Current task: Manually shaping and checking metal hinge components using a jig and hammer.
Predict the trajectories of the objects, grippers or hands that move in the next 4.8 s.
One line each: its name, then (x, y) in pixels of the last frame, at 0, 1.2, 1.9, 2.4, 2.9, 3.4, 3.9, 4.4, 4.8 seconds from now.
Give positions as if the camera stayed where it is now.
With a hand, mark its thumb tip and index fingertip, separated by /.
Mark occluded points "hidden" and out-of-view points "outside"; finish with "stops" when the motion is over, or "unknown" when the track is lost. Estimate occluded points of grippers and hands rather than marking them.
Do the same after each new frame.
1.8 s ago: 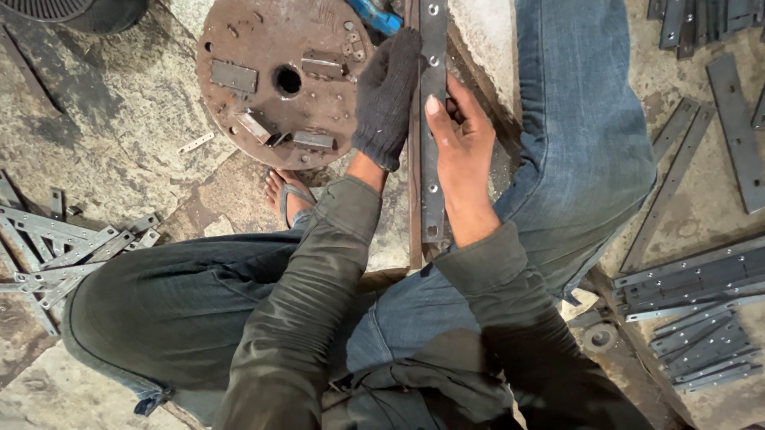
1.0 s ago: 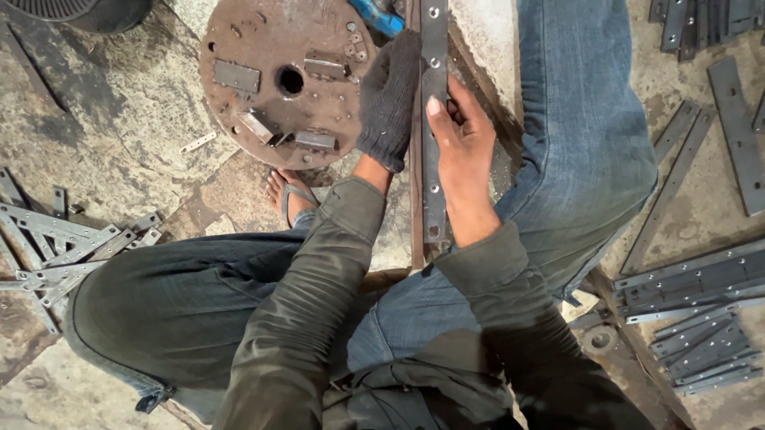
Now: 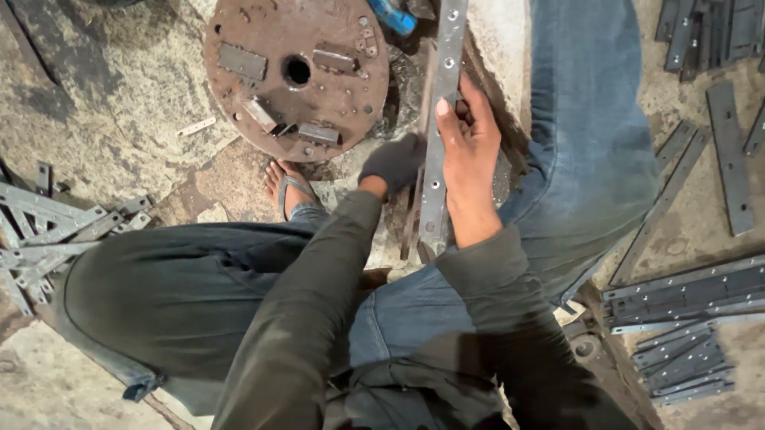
gray metal strip with holes: (445, 93) (328, 107) (316, 123) (312, 118) (314, 123) (315, 114) (312, 111) (324, 105) (321, 121)
rusty straightedge bar: (421, 149) (372, 178) stops
blue-headed hammer: (394, 14) (394, 14) outside (422, 23) (347, 73) (349, 71) (350, 74) (361, 55) (348, 80)
left hand: (428, 147)/(416, 145) (331, 165)/(331, 167) (314, 173)/(291, 170) (307, 167)/(289, 172) (307, 164)/(289, 168) (310, 157)/(314, 166) (310, 154)/(313, 160) (320, 163)/(313, 167) (317, 167)/(290, 167)
right hand: (439, 107)/(454, 74) (335, 99)/(334, 78) outside (432, 41)/(445, 23) (362, 103)/(378, 118) (359, 102)/(385, 108) (362, 106)/(388, 114) (369, 91)/(389, 108) (358, 103)/(386, 108)

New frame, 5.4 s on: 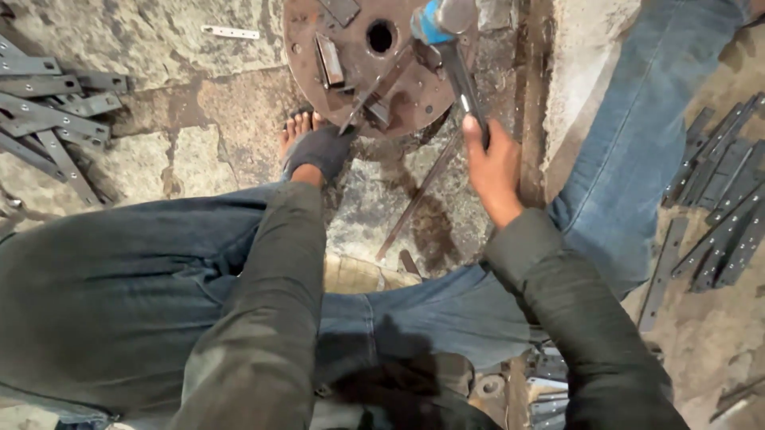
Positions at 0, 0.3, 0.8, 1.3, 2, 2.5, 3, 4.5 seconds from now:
left hand: (356, 131)/(323, 116) (362, 124)/(351, 130) (367, 124)/(354, 130) (355, 131)/(318, 113) (351, 134)/(322, 121) (364, 125)/(355, 133) (365, 118)/(353, 125) (355, 133)/(338, 134)

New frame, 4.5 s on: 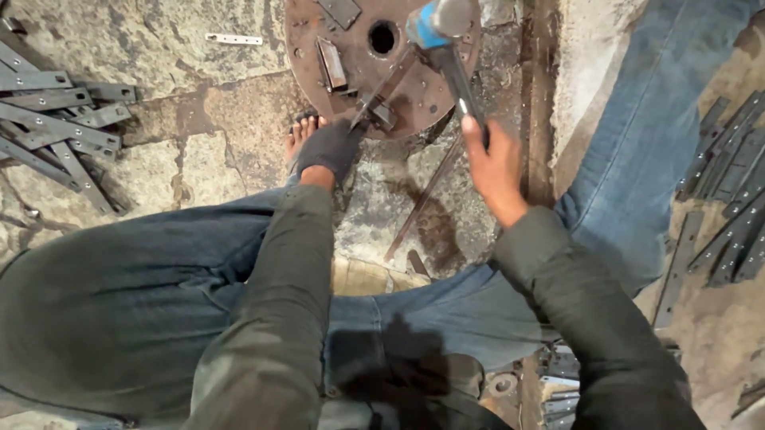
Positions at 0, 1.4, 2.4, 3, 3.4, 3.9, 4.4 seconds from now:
gray metal strip with holes: (390, 78) (395, 85) (403, 69) (402, 68) (398, 81) (396, 82) (393, 88)
blue-headed hammer: (461, 84) (506, 72) (511, 69) (502, 65) (464, 83) (483, 76) (468, 95)
left hand: (364, 129)/(347, 129) (361, 141)/(337, 116) (375, 122)/(363, 128) (373, 121)/(361, 128) (373, 123)/(361, 127) (366, 133)/(338, 116) (369, 132)/(350, 117)
right hand: (468, 120)/(481, 136) (490, 112)/(497, 126) (492, 118)/(490, 137) (495, 109)/(493, 126) (471, 123)/(484, 139) (479, 116)/(491, 133) (461, 130)/(474, 144)

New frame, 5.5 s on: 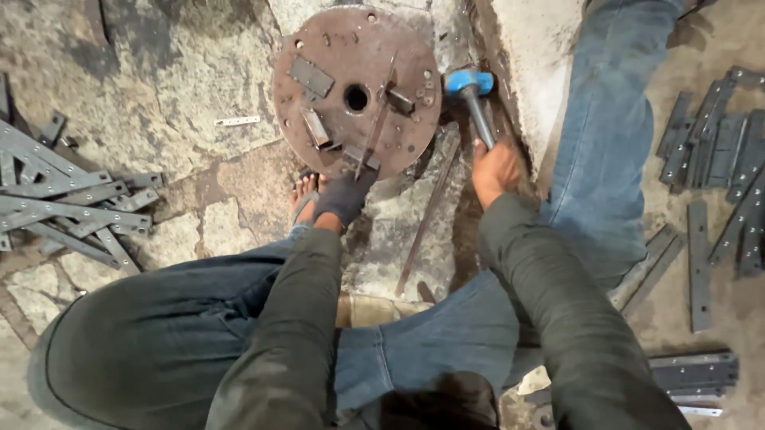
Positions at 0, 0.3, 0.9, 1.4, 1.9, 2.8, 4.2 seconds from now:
gray metal strip with holes: (378, 122) (383, 119) (500, 127) (540, 134) (539, 132) (516, 133) (512, 141)
rusty straightedge bar: (428, 217) (428, 217) (424, 194) (406, 196) (432, 147) (461, 147) (455, 156)
blue-headed hammer: (480, 122) (490, 130) (557, 125) stops
left hand: (370, 172)/(360, 178) (388, 182)/(371, 187) (460, 188)/(450, 182) (430, 209)/(415, 201) (459, 166)/(450, 157) (506, 123)/(506, 100) (505, 126)/(502, 100)
right hand: (478, 139)/(497, 148) (491, 146)/(515, 139) (497, 118)/(498, 123) (535, 140)/(530, 146) (539, 137)/(528, 152) (516, 127)/(515, 116) (517, 130)/(514, 115)

